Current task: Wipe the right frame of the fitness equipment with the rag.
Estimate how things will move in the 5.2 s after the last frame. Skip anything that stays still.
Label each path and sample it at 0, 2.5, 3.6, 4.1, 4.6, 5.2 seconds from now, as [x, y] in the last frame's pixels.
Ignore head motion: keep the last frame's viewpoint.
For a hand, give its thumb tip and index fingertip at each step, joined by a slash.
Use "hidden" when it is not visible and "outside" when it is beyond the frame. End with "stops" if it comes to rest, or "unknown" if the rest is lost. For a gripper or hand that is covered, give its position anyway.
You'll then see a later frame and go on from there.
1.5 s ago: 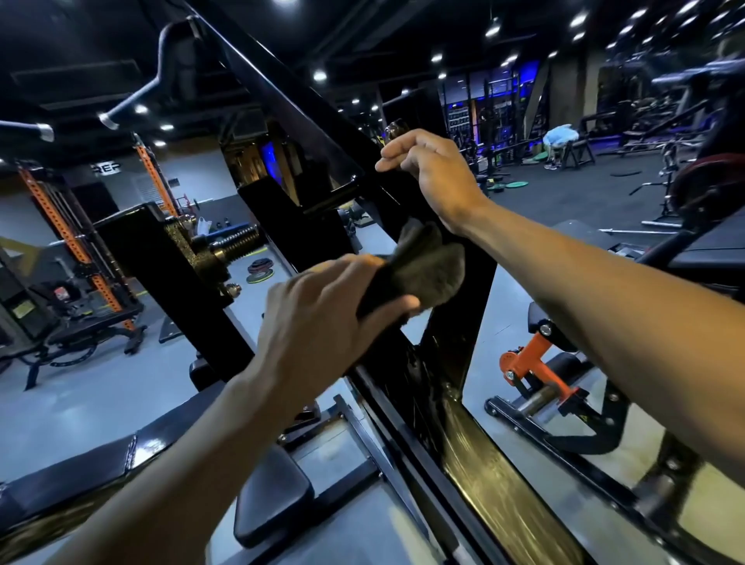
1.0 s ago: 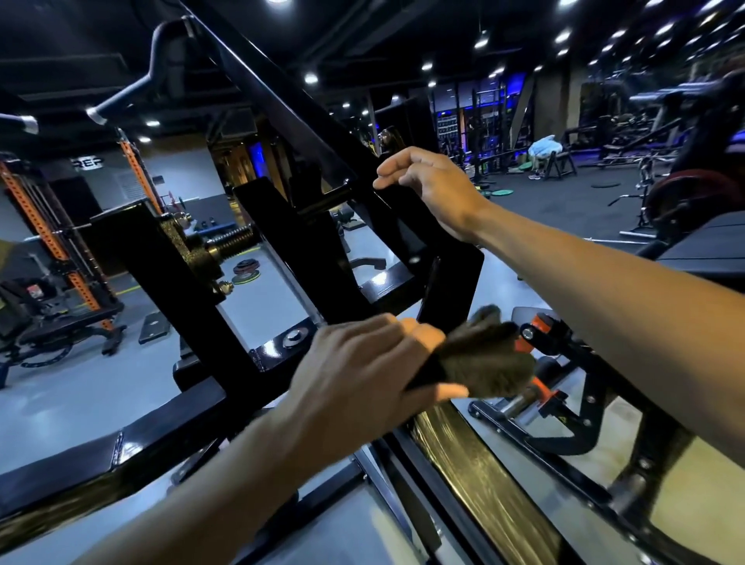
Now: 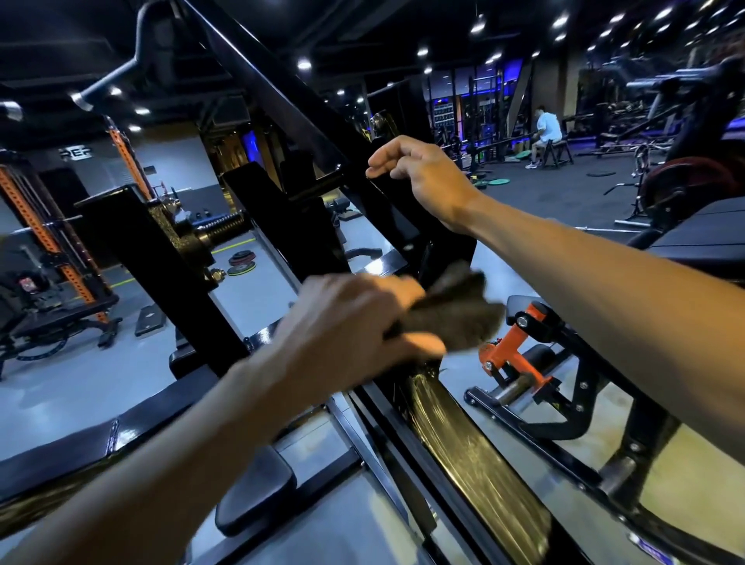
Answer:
dark gray rag with yellow trim: [452, 315] [463, 319] [542, 429] [474, 468] [462, 438] [392, 346]
left hand: [447, 346]/[409, 313] [476, 346]/[437, 329] [550, 456]/[510, 401] [484, 494]/[454, 404] [382, 391]/[401, 363] [362, 274]/[367, 305]
right hand: [398, 174]/[371, 169] [397, 206]/[370, 202] [479, 380]/[433, 343] [507, 493]/[433, 385] [476, 480]/[434, 391] [395, 355]/[382, 309]

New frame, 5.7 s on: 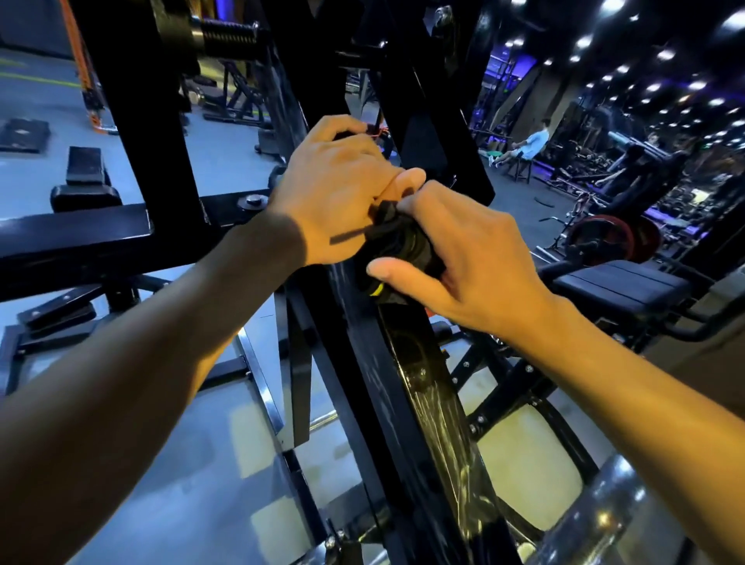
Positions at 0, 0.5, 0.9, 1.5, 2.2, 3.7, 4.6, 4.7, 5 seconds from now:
dark gray rag with yellow trim: [398, 247] [385, 274] [435, 432] [426, 386] [415, 341] [395, 272] [479, 456] [507, 526] [453, 380]
left hand: [391, 185]/[378, 208] [435, 160]/[393, 203] [422, 159]/[396, 200] [423, 160]/[394, 197] [417, 157]/[393, 198] [416, 162]/[414, 162] [433, 246]/[437, 236] [436, 246]/[440, 237] [437, 246]/[440, 241]
right hand: [376, 249]/[401, 219] [365, 268]/[397, 256] [419, 427]/[442, 406] [404, 372]/[430, 370] [382, 327]/[417, 330] [370, 249]/[413, 265] [451, 442]/[489, 458] [476, 512]/[513, 521] [425, 361]/[453, 376]

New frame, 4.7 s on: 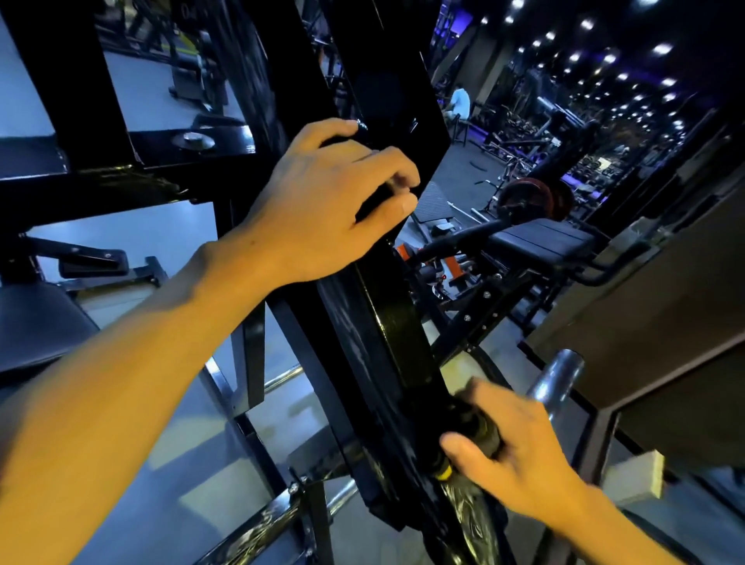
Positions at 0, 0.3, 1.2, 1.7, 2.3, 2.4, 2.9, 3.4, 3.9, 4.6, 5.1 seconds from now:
dark gray rag with yellow trim: [468, 431] [423, 312] [442, 359] [438, 370] [429, 390] [436, 411] [430, 434] [440, 421] [470, 448] [478, 494] [464, 468]
left hand: [405, 185]/[406, 177] [406, 184]/[406, 182] [399, 168]/[403, 159] [423, 189]/[414, 172] [426, 275]/[434, 258] [442, 277]/[434, 262] [444, 278]/[439, 259] [449, 281]/[443, 266] stops
right hand: [444, 422]/[471, 429] [396, 296]/[421, 309] [414, 352]/[448, 352] [413, 358]/[425, 335] [415, 380]/[415, 349] [413, 412]/[429, 387] [404, 434]/[434, 408] [422, 414]/[444, 391] [454, 436]/[466, 416] [464, 489]/[479, 470] [443, 458]/[470, 447]

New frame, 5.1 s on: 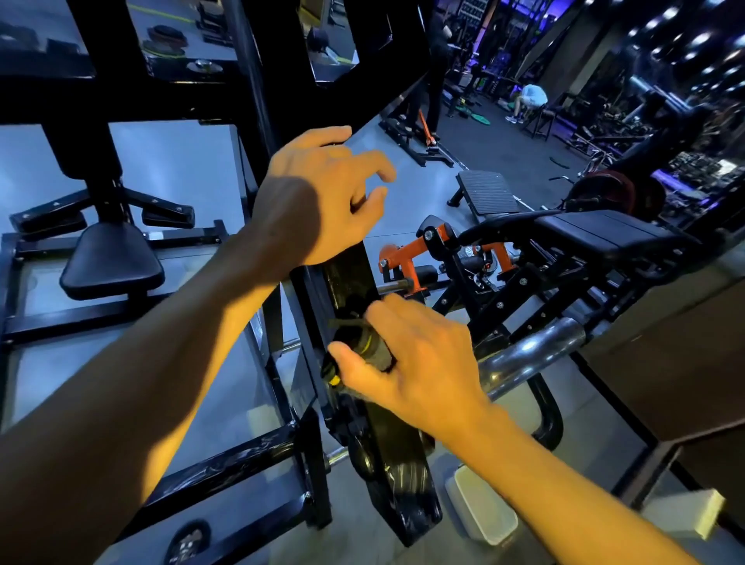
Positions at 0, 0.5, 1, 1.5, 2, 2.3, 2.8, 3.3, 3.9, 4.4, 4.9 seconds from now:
dark gray rag with yellow trim: [363, 352] [376, 375] [390, 437] [419, 503] [425, 522] [400, 389] [416, 450] [426, 504] [440, 564] outside outside
left hand: [384, 178]/[391, 170] [387, 179]/[387, 180] [390, 181]/[386, 187] [393, 183]/[384, 191] [390, 184]/[382, 195] [389, 184]/[381, 193] [389, 184]/[379, 192] [452, 311]/[448, 287] [452, 384]/[444, 364] [454, 378]/[443, 365] [457, 373]/[443, 365]
right hand: [338, 333]/[380, 341] [359, 346]/[390, 359] [371, 406]/[410, 418] [403, 471]/[427, 480] [406, 497]/[430, 502] [391, 361]/[418, 384] [408, 420]/[429, 451] [420, 466]/[445, 511] [460, 501]/[447, 529] [427, 537]/[409, 548] [394, 555]/outside

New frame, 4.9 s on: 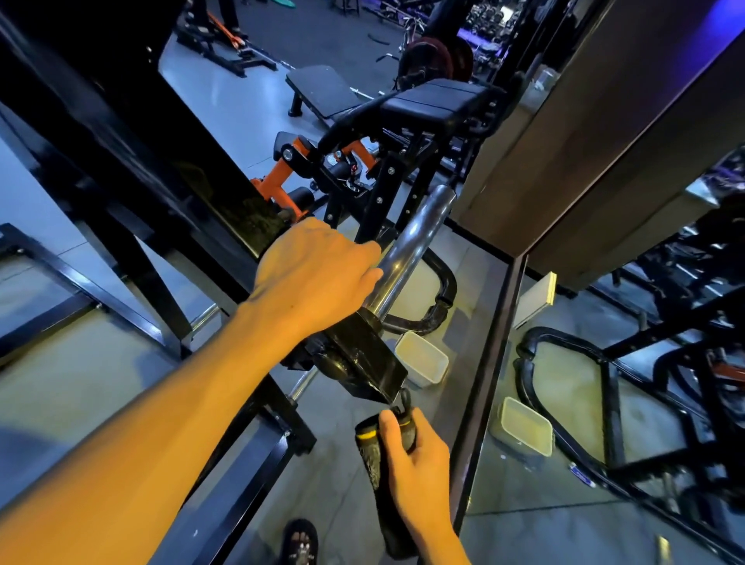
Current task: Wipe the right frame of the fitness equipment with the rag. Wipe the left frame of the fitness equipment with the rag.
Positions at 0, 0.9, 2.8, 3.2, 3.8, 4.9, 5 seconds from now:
dark gray rag with yellow trim: [387, 468] [417, 436] [375, 457] [396, 443] [426, 423] [441, 480] [441, 483]
left hand: [380, 261]/[365, 261] [306, 348]/[321, 329] [270, 489]/[282, 471] unknown
right hand: [387, 414]/[388, 442] [418, 390]/[424, 384] [403, 389]/[393, 374] unknown

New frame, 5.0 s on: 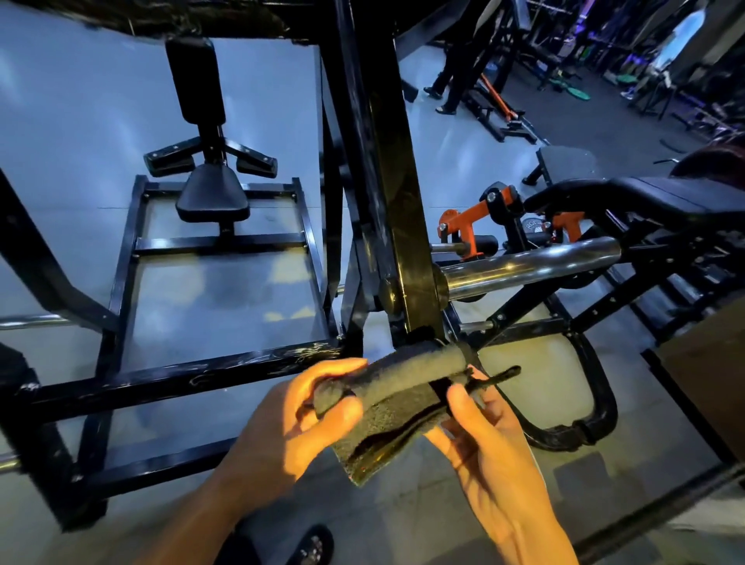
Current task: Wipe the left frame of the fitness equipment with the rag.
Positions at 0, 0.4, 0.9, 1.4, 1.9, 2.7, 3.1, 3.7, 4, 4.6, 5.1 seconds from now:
dark gray rag with yellow trim: [393, 402] [360, 414] [374, 444] [385, 433] [378, 434] [374, 429] [391, 415] [376, 382] [378, 376] [380, 375] [375, 364]
left hand: [367, 394]/[370, 375] [348, 374]/[358, 390] [336, 434]/[338, 432] [351, 460]/[342, 431] [356, 451]/[334, 434] [345, 400]/[331, 344] [368, 373]/[390, 387] [371, 349]/[368, 338] [370, 346]/[368, 338] [378, 349]/[372, 331] [373, 338]/[370, 322]
right hand: [439, 395]/[435, 366] [431, 458]/[415, 413] [411, 413]/[393, 404] [427, 410]/[410, 399] [415, 418]/[420, 379] [384, 473]/[397, 449] [393, 434]/[410, 425] [413, 243]/[415, 208] [405, 238]/[406, 202] stops

